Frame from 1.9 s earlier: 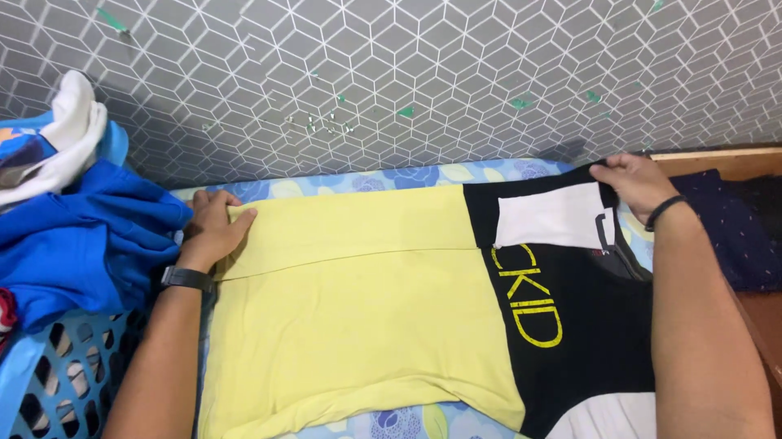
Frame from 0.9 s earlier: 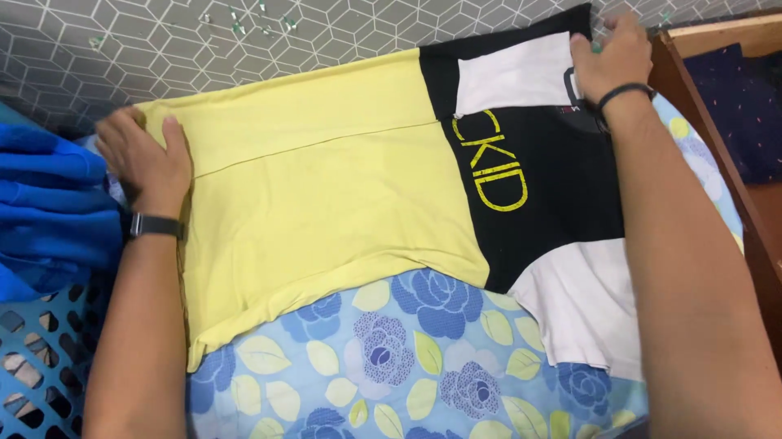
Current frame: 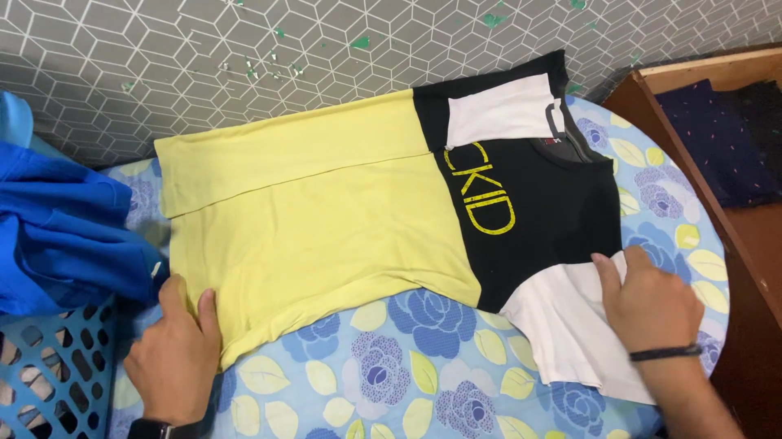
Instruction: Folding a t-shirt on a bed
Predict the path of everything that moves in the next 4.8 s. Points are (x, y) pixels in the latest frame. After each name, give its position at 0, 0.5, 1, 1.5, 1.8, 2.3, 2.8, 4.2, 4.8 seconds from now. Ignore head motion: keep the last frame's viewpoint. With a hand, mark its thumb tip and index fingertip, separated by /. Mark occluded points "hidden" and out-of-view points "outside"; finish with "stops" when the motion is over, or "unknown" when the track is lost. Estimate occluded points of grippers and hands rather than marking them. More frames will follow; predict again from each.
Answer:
yellow and black t-shirt with white sleeves: (391, 201) (402, 239) (402, 239) (402, 239) (403, 234) (405, 230) (405, 230) (388, 214) (386, 196)
left hand: (210, 297)/(173, 286) (190, 320)/(143, 310) (290, 140)/(285, 129) (203, 144)/(205, 140) (185, 151)/(173, 152) (216, 148)/(213, 126) (407, 355)/(411, 330) (140, 299)/(147, 295) (169, 242)/(177, 225)
right hand: (597, 258)/(628, 272) (635, 273)/(666, 275) (486, 116)/(481, 97) (505, 98)/(517, 76) (540, 86)/(560, 82) (574, 117)/(604, 96) (619, 308)/(660, 319) (653, 181)/(644, 170) (580, 126)/(570, 116)

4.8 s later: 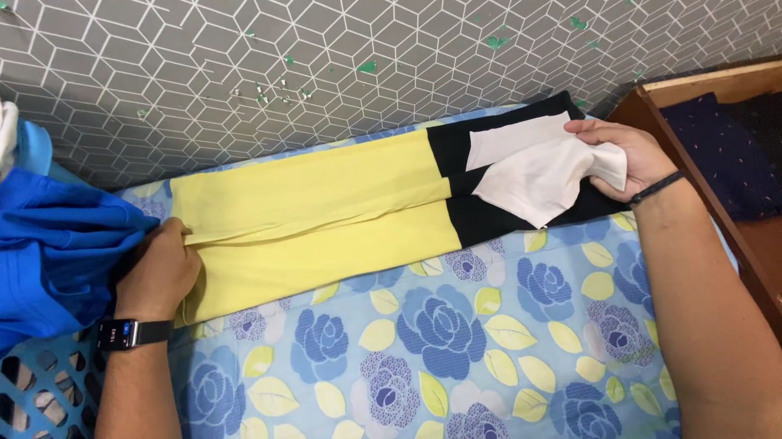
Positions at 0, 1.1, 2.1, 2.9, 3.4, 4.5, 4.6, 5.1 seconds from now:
yellow and black t-shirt with white sleeves: (391, 207) (394, 200) (389, 199) (389, 199) (383, 193) (372, 200) (367, 198) (374, 199)
left hand: (180, 256)/(188, 239) (401, 250)/(405, 198) (261, 196)/(255, 194) (457, 216)/(454, 205) (454, 207)/(446, 165) (454, 200)/(446, 162) (458, 178)/(448, 145) (466, 157)/(480, 121)
right hand: (580, 135)/(571, 126) (598, 185)/(614, 181) (541, 175)/(537, 150) (542, 179)/(536, 153) (537, 147)/(535, 128) (515, 110)/(528, 93) (514, 111)/(527, 92) (531, 98)/(536, 92)

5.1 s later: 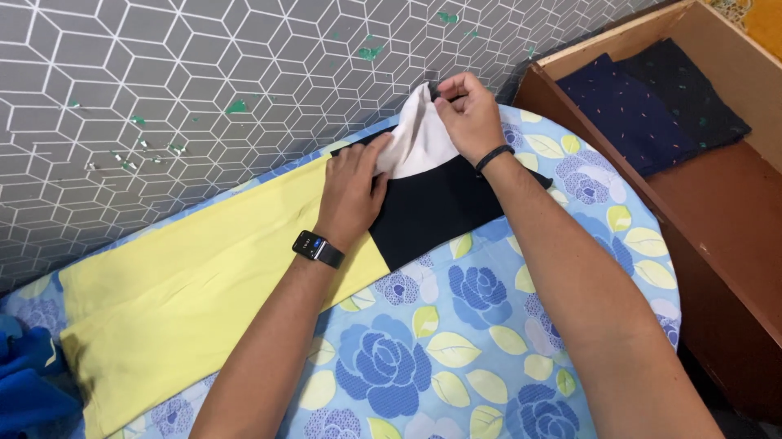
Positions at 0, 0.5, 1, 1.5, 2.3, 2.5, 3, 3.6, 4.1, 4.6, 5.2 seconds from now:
left hand: (385, 174)/(388, 136) (400, 179)/(399, 175) (409, 186)/(405, 178) (414, 184)/(416, 180) (426, 204)/(425, 205) (428, 222)/(423, 203) (420, 213)/(421, 172) (429, 219)/(431, 188) (434, 224)/(435, 207) (441, 221)/(454, 193) (447, 227)/(454, 210)
right hand: (438, 100)/(440, 93) (437, 108)/(442, 79) (445, 117)/(436, 106) (472, 120)/(472, 129) (480, 156)/(469, 128) (479, 155)/(471, 129) (465, 135)/(475, 119) (467, 157)/(482, 141) (487, 164)/(486, 147) (477, 169)/(470, 151) (427, 136)/(423, 131)

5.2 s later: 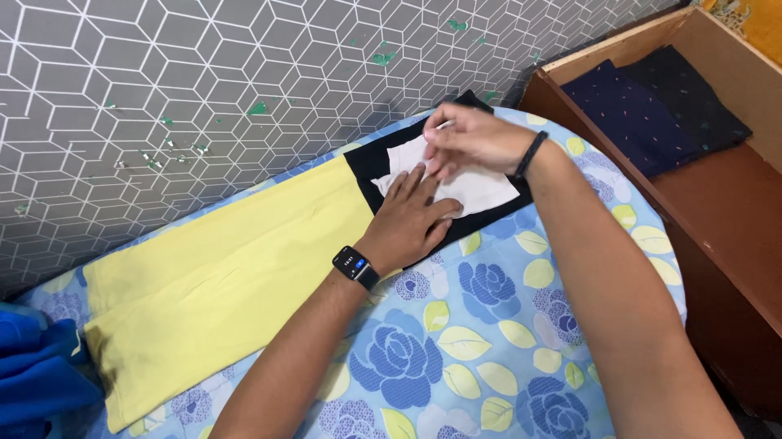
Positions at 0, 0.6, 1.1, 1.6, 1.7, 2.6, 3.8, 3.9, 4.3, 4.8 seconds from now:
yellow and black t-shirt with white sleeves: (313, 239) (313, 239) (313, 239) (330, 215) (324, 219) (330, 236) (436, 177) (433, 180) (418, 183) (401, 197)
left hand: (451, 225)/(458, 208) (388, 237)/(383, 200) (132, 264)/(95, 254) (131, 283)/(113, 274) (127, 274)/(98, 274) (232, 277)/(230, 239) (333, 293)/(325, 250) (330, 287)/(324, 253) (326, 232)/(325, 255) (320, 226)/(310, 235)
right hand: (431, 136)/(427, 131) (393, 153)/(393, 126) (380, 154)/(380, 125) (402, 144)/(379, 122) (401, 143)/(378, 124) (229, 238)/(236, 228) (489, 106)/(492, 92) (487, 115)/(497, 109) (467, 118)/(507, 122) (453, 125)/(475, 118)

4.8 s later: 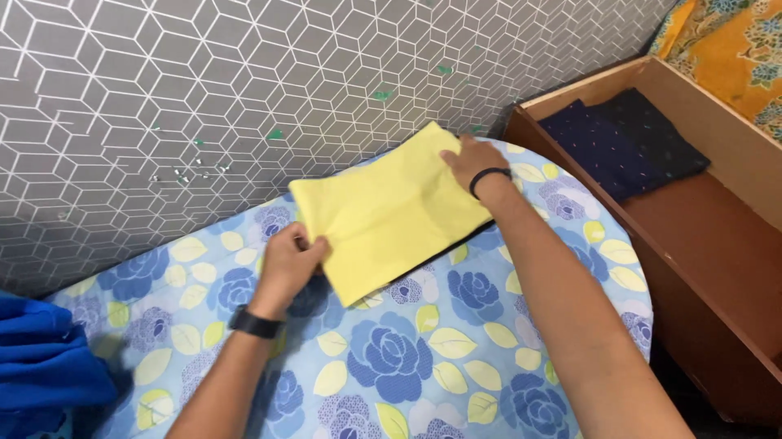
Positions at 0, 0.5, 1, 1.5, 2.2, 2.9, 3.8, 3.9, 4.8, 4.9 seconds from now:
yellow and black t-shirt with white sleeves: (393, 213) (312, 252) (308, 254) (293, 255) (293, 255) (293, 255) (293, 255) (293, 255) (327, 240) (325, 242)
left hand: (318, 241)/(309, 249) (230, 281)/(227, 298) (216, 235)/(211, 241) (177, 235)/(182, 228) (336, 297)/(326, 250) (338, 300)/(337, 259) (339, 300)/(337, 260) (339, 299)/(336, 257) (215, 233)/(203, 240) (217, 232)/(205, 240)
right hand: (442, 153)/(462, 148) (389, 185)/(392, 172) (404, 188)/(404, 171) (335, 231)/(327, 205) (331, 256)/(335, 212) (355, 220)/(357, 182) (400, 163)/(417, 141) (368, 193)/(371, 166) (288, 337)/(284, 318) (265, 366)/(266, 342)

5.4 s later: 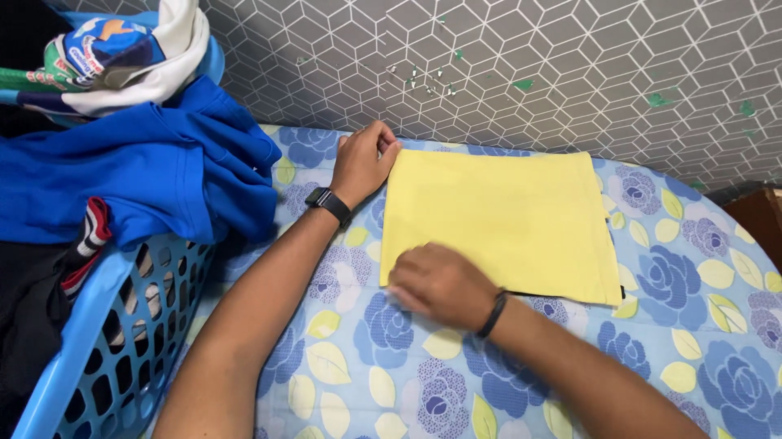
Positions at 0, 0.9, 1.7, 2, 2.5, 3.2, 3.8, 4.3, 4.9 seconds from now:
yellow and black t-shirt with white sleeves: (499, 224) (508, 234) (508, 234) (508, 234) (508, 234) (515, 238) (576, 246) (554, 236) (556, 235)
left hand: (402, 149)/(392, 142) (479, 298)/(499, 247) (475, 275)/(481, 218) (475, 274)/(481, 218) (427, 198)/(396, 176) (438, 181)/(451, 186) (618, 208)/(598, 212) (569, 256)/(572, 213) (551, 235)/(545, 197)
right hand: (395, 282)/(400, 275) (505, 230)/(505, 194) (527, 224)/(545, 191) (561, 185)/(559, 168) (581, 164)/(524, 183) (569, 170)/(519, 188) (605, 177)/(570, 185) (586, 196)/(588, 195) (568, 188)/(577, 173)

